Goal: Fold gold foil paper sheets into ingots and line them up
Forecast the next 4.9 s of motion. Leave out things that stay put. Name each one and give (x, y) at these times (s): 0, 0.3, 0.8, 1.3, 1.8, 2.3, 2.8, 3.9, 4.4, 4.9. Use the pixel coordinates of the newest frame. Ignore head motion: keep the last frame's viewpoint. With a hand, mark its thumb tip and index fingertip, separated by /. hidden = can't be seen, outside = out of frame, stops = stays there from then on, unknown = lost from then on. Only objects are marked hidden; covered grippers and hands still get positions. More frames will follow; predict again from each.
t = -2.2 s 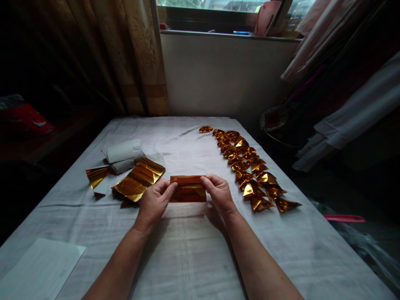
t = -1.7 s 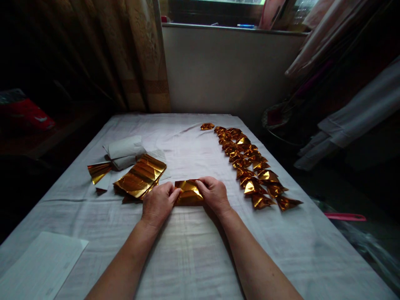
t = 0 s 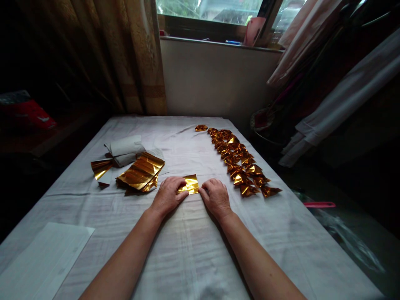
gold foil paper sheet: (189, 184) (188, 184) (187, 185) (184, 183) (183, 185) (182, 186) (181, 186) (181, 181) (187, 182) (190, 182)
left hand: (187, 192)/(187, 186) (189, 191)/(187, 186) (179, 194)/(185, 186) (178, 194)/(183, 185) (188, 209)/(188, 192) (171, 212)/(173, 196) (172, 196)/(172, 195) (178, 188)/(178, 188) (185, 194)/(185, 190) (184, 197)/(185, 188)
right hand: (201, 188)/(202, 191) (196, 189)/(197, 192) (196, 190)/(197, 192) (183, 202)/(181, 189) (188, 211)/(189, 192) (189, 209)/(190, 192) (184, 194)/(185, 193) (198, 183)/(193, 184) (198, 181)/(192, 182) (185, 192)/(187, 192)

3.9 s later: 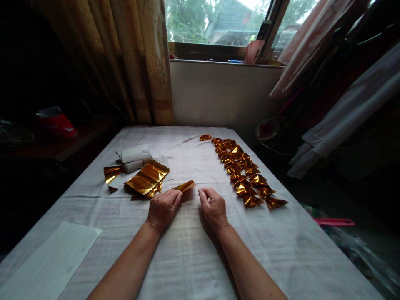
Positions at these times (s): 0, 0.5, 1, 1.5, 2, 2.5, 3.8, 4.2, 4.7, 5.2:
gold foil paper sheet: (184, 187) (190, 188) (193, 189) (182, 196) stops
left hand: (180, 194)/(180, 195) (187, 200)/(187, 197) (186, 204)/(187, 194) (179, 209)/(178, 210) (175, 212)/(176, 212) (175, 205)/(174, 208) (176, 215)/(179, 208) (175, 215)/(178, 208) (178, 215)/(181, 204) (178, 213)/(182, 204)
right hand: (200, 190)/(196, 191) (200, 189)/(195, 189) (188, 198)/(189, 198) (192, 205)/(190, 205) (191, 206)/(188, 206) (194, 199)/(195, 203) (195, 198)/(194, 199) (180, 216)/(176, 203) (187, 218)/(188, 199) (181, 221)/(180, 203)

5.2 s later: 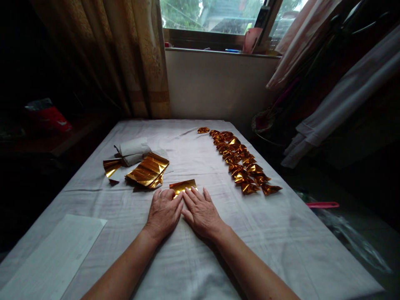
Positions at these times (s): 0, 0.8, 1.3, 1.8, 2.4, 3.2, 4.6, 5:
gold foil paper sheet: (182, 187) (185, 188) (188, 169) (188, 168) (189, 169) (189, 169) (190, 170) (194, 174)
left hand: (180, 202)/(183, 193) (175, 206)/(176, 193) (187, 182)/(187, 173) (184, 183)/(187, 173) (185, 182)/(188, 173) (185, 182)/(184, 172) (183, 180)/(183, 172) (183, 182)/(188, 175)
right hand: (183, 209)/(182, 193) (187, 207)/(191, 191) (191, 181)/(191, 172) (189, 181)/(189, 172) (193, 179)/(195, 168) (192, 181)/(195, 171) (199, 175)/(200, 168) (196, 178)/(199, 168)

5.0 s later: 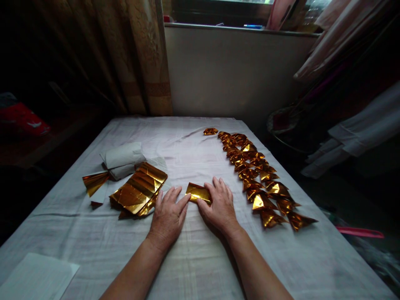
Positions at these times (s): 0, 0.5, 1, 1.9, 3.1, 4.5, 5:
gold foil paper sheet: (198, 193) (199, 195) (204, 186) (193, 185) (194, 195) stops
left hand: (184, 204)/(190, 194) (184, 204)/(189, 193) (190, 206)/(195, 194) (181, 196)/(185, 190) (185, 205)/(187, 205) (183, 201)/(186, 194) (185, 203)/(185, 203)
right hand: (201, 198)/(205, 184) (203, 201)/(201, 193) (209, 192)/(211, 179) (199, 204)/(195, 182) (204, 209)/(200, 204) (204, 198)/(203, 191) (194, 202)/(199, 199)

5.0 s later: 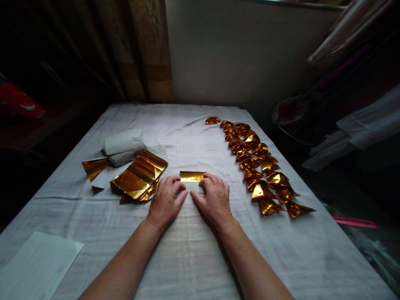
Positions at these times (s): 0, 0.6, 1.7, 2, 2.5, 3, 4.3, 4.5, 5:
gold foil paper sheet: (193, 181) (194, 182) (193, 182) (191, 182) (197, 189) (199, 186) (197, 182) stops
left hand: (185, 191)/(185, 191) (190, 191)/(184, 190) (181, 190)/(180, 191) (178, 184)/(178, 185) (177, 184)/(177, 177) (192, 198)/(193, 189) (189, 193)/(192, 190) (188, 193)/(191, 193) (185, 190)/(189, 179)
right hand: (194, 190)/(198, 187) (207, 189)/(206, 185) (207, 192)/(204, 187) (207, 185)/(203, 186) (210, 180)/(207, 183) (216, 189)/(205, 174) (209, 183)/(205, 183) (209, 185)/(205, 186) (208, 184)/(207, 188)

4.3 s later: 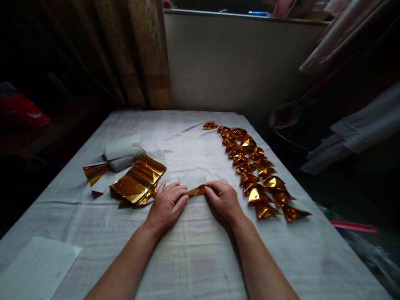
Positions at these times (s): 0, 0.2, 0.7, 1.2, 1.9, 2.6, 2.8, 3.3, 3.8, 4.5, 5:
left hand: (186, 197)/(190, 194) (185, 197)/(189, 197) (182, 194)/(187, 183) (201, 211)/(202, 193) (201, 212)/(201, 193) (200, 211)/(201, 193) (200, 211)/(201, 194) (199, 212)/(202, 198) (187, 211)/(191, 198) (182, 208)/(186, 198) (182, 208)/(187, 197)
right hand: (207, 188)/(203, 187) (207, 189)/(203, 191) (205, 188)/(205, 192) (205, 187)/(204, 192) (205, 187)/(204, 190) (203, 191)/(202, 190) (205, 190)/(204, 189) (207, 190)/(205, 189) (207, 189)/(205, 189) (200, 192)/(193, 184) (193, 213)/(192, 192)

